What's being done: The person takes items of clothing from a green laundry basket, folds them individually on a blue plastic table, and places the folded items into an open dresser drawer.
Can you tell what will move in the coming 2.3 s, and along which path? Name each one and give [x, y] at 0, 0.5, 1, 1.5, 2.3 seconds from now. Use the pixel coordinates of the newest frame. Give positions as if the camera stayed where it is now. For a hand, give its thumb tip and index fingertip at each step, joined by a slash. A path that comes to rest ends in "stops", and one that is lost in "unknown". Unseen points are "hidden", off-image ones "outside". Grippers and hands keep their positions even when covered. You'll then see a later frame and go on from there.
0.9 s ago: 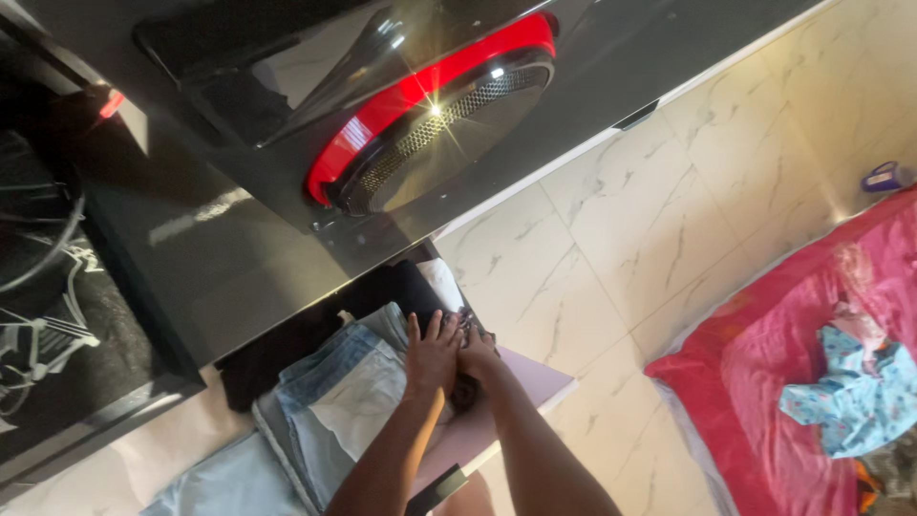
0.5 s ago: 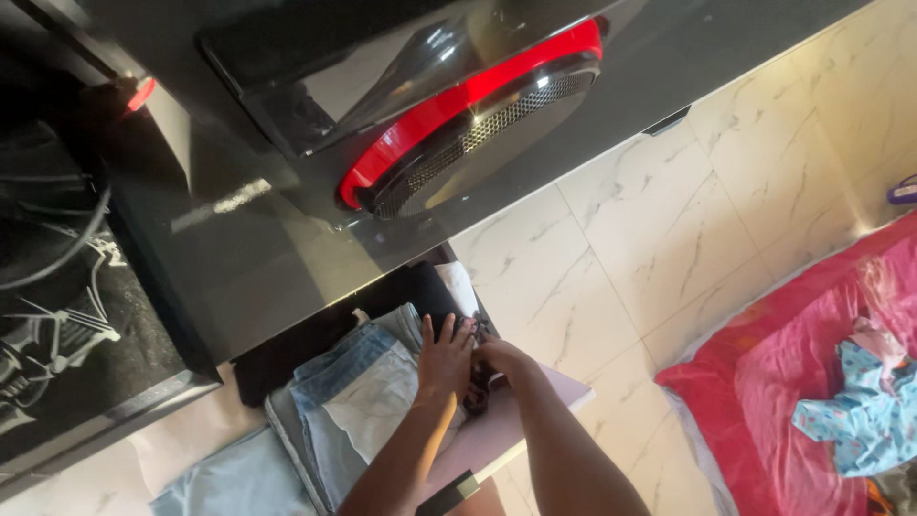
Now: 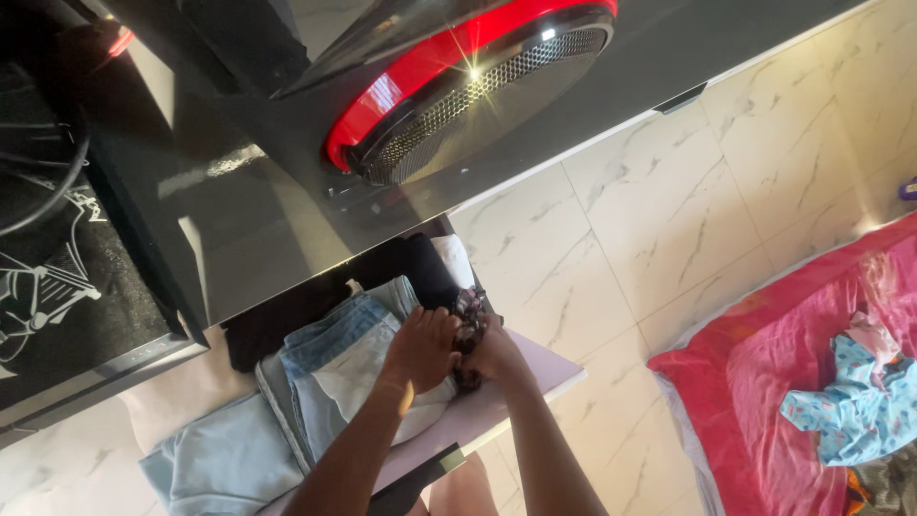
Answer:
dark patterned folded garment: [468, 337] [476, 329] [476, 321] [485, 296] [489, 306]
left hand: [459, 358]/[448, 323] [418, 384]/[425, 365] [439, 359]/[444, 340] [445, 378]/[423, 327] [416, 391]/[414, 356]
right hand: [462, 366]/[487, 317] [465, 338]/[488, 307] [451, 346]/[466, 305] [480, 299]/[494, 278] [447, 352]/[457, 311]

